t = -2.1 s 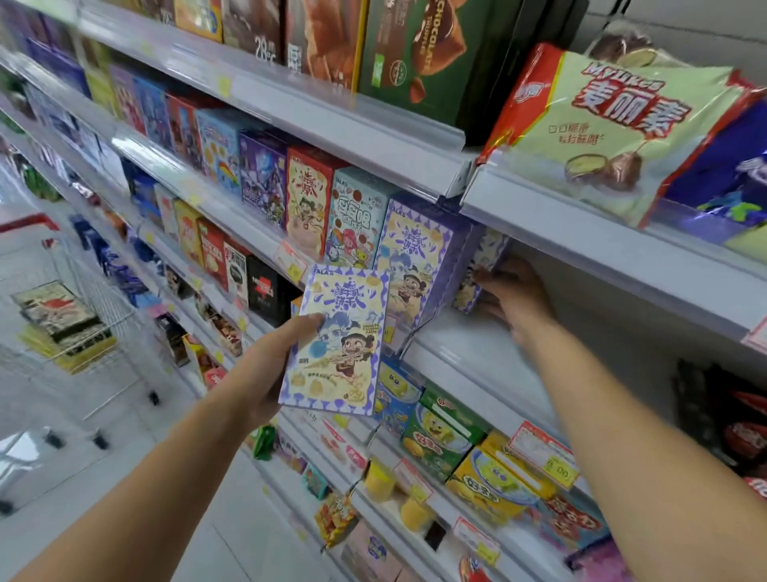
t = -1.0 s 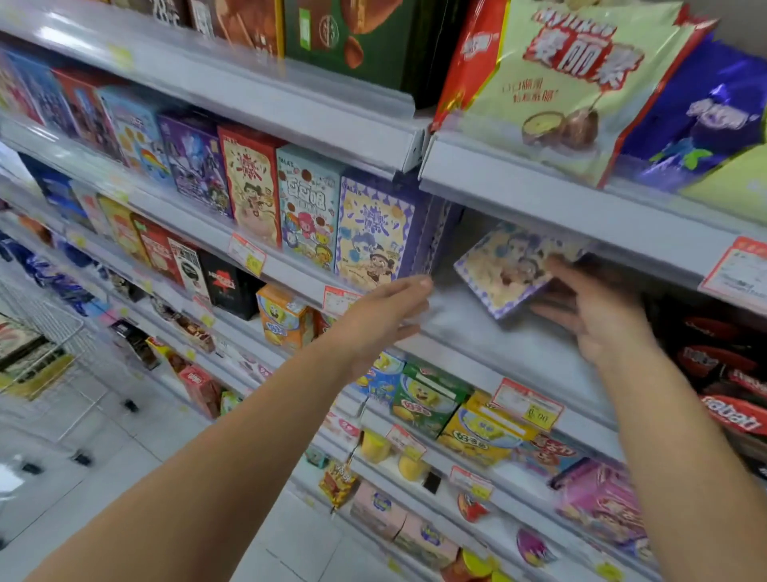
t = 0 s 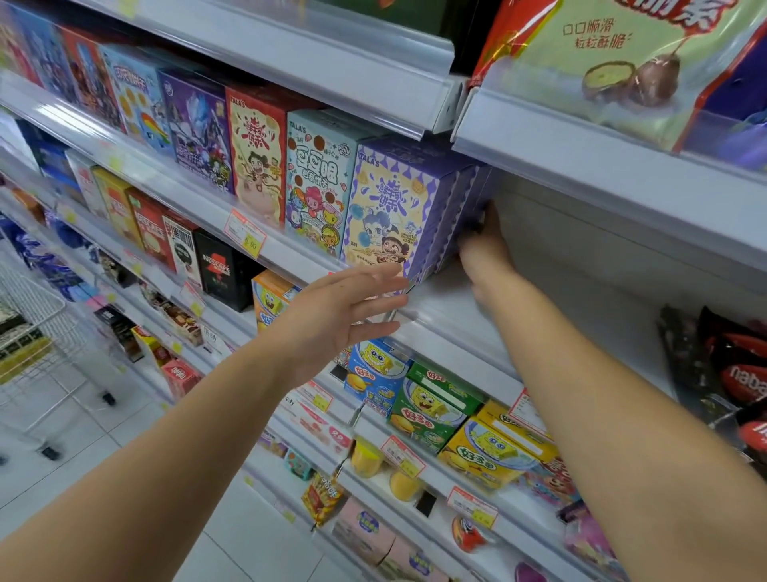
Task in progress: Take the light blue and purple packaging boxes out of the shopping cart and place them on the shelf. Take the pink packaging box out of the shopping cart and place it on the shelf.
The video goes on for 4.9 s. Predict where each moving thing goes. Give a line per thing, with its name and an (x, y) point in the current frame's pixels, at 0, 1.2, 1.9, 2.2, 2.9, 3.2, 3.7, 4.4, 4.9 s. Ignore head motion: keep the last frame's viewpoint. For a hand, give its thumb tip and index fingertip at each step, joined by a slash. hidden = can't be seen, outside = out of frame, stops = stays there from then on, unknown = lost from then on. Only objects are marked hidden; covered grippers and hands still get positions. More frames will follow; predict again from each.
left hand: (382, 279)/(400, 269) outside outside outside outside outside outside outside outside
right hand: (460, 230)/(471, 197) outside outside outside outside outside outside outside outside

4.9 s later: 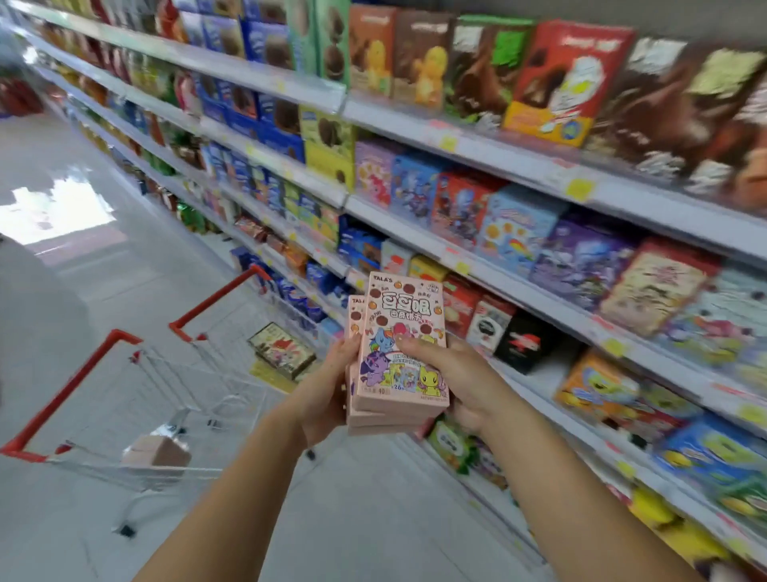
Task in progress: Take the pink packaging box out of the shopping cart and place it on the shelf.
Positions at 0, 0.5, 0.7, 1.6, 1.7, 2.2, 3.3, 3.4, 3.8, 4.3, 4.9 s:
pink pony biscuit box: (404, 340) outside outside outside outside outside stops
pink pony biscuit box: (357, 360) (716, 449) outside outside outside outside outside outside outside outside outside
pink pony biscuit box: (378, 427) (671, 506) (731, 531) (751, 559) (748, 558) outside outside outside (744, 452) outside outside
left hand: (371, 333)/(393, 347) outside/(746, 441) outside outside outside outside outside outside outside outside outside
right hand: (405, 353)/(401, 338) outside outside outside outside outside outside outside outside outside outside

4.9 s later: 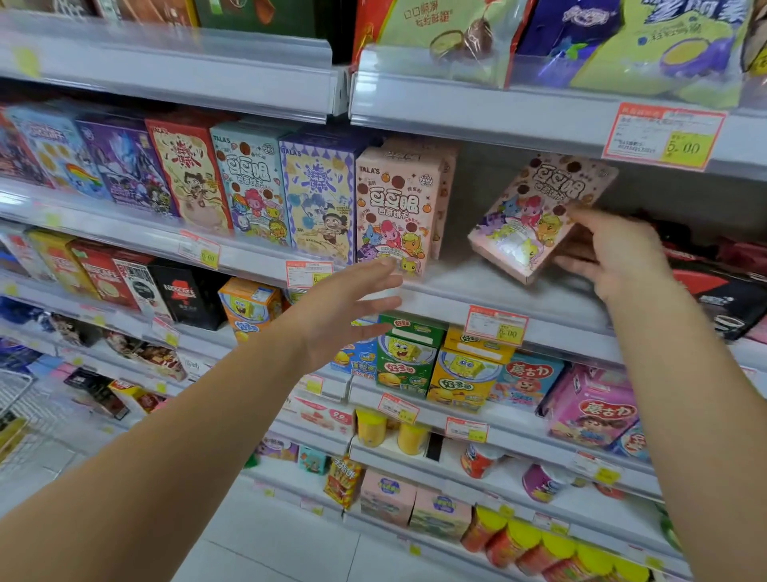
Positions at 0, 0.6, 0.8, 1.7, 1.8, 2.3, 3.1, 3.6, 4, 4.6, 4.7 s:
pink pony biscuit box: (542, 216) (459, 191) (457, 189) hidden hidden hidden hidden hidden hidden hidden hidden
left hand: (392, 263)/(397, 260) (377, 232)/(385, 230) (378, 232)/(386, 230) outside/(40, 287) outside outside outside outside outside outside outside
right hand: (561, 208)/(566, 211) (457, 209)/(458, 174) (446, 207)/(454, 179) (162, 248)/(140, 240) (64, 269)/(38, 265) outside outside outside outside outside outside

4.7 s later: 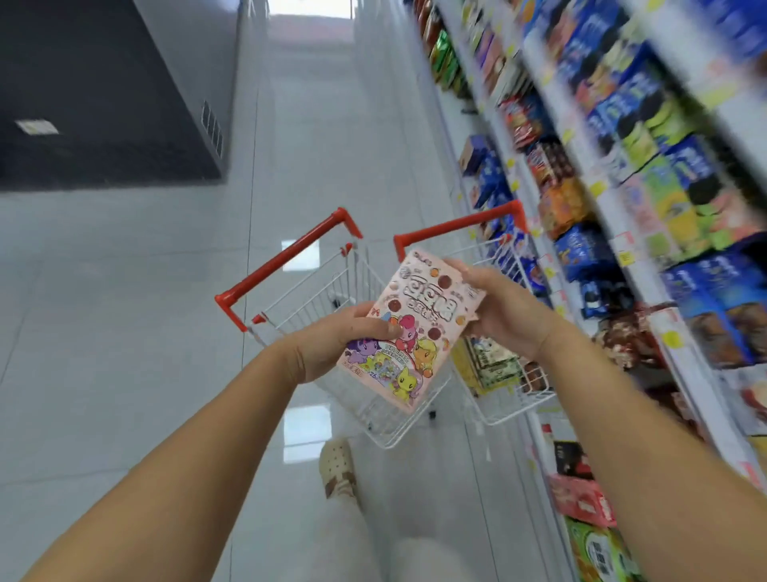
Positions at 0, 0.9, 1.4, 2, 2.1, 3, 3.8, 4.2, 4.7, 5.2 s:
pink pony biscuit box: (409, 328) outside hidden hidden hidden hidden hidden hidden hidden hidden
pink pony biscuit box: (471, 299) outside outside hidden hidden outside hidden hidden hidden hidden
right hand: (459, 278)/(433, 281) outside unknown

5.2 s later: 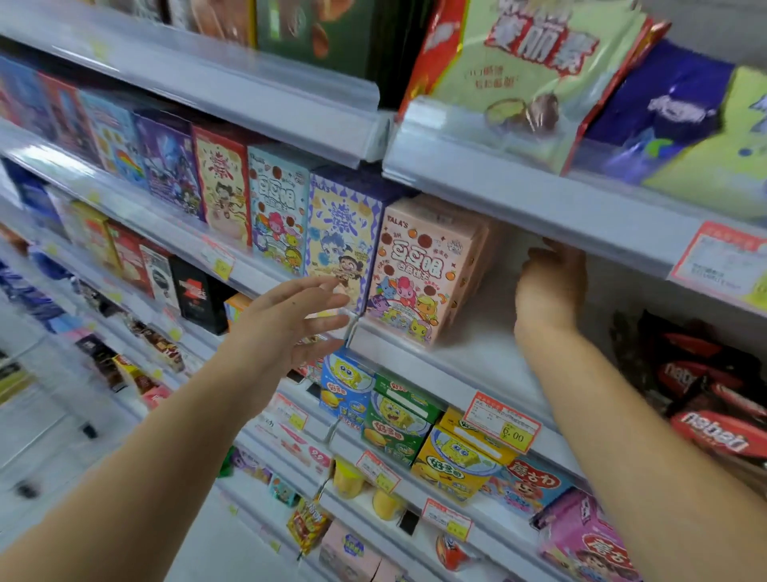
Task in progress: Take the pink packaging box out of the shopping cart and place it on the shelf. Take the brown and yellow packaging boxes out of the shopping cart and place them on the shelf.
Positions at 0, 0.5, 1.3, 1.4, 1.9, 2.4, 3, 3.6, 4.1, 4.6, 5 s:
brown and cream fox-and-rabbit box: outside outside outside outside outside outside outside outside outside outside (235, 372)
brown and cream fox-and-rabbit box: outside outside outside outside outside outside outside outside outside outside (160, 402)
left hand: (326, 289)/(335, 280) (17, 313)/(58, 311) outside outside outside outside outside outside outside outside (156, 380)/(183, 385)
right hand: (539, 253)/(537, 245) (236, 298)/(215, 284) outside outside outside outside outside outside outside outside/(55, 289) (311, 392)/(337, 374)

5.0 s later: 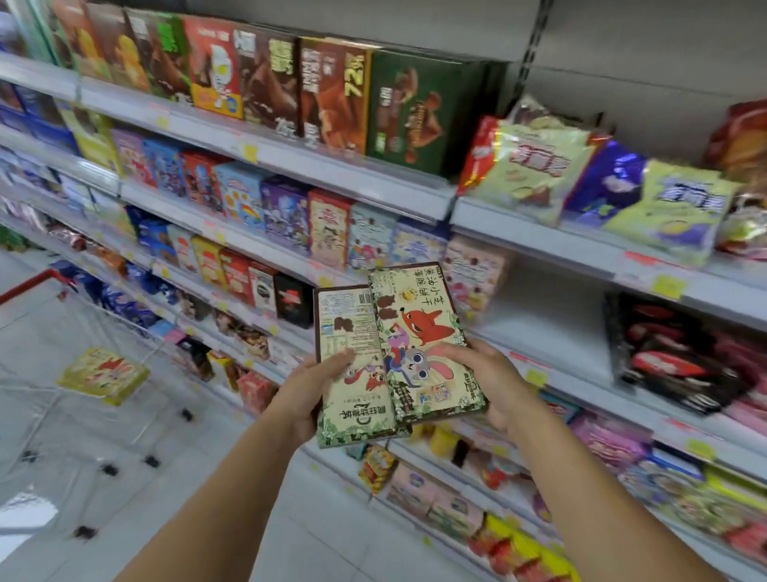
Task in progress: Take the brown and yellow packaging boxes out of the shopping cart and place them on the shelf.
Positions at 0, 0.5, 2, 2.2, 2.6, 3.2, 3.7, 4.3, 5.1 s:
brown and cream fox-and-rabbit box: (425, 342) (637, 333) (572, 291) (572, 291) (619, 316) (619, 316) (619, 316) (619, 316) hidden
brown and cream fox-and-rabbit box: (356, 364) (460, 396) (460, 385) (465, 395) (486, 391) (476, 429) (512, 409) (566, 300) (567, 279)
left hand: (364, 351)/(361, 355) (464, 385)/(459, 383) (464, 385)/(460, 378) (471, 393)/(463, 384) (497, 388)/(487, 379) (471, 418)/(479, 431) (505, 428)/(497, 415) (477, 388)/(477, 377) (442, 380)/(443, 369)
right hand: (440, 352)/(444, 344) (609, 325)/(615, 322) (586, 281)/(590, 281) (586, 278)/(588, 282) (564, 306)/(563, 303) (536, 422)/(517, 411) (540, 397)/(535, 383) (572, 281)/(576, 273) (561, 305)/(566, 252)

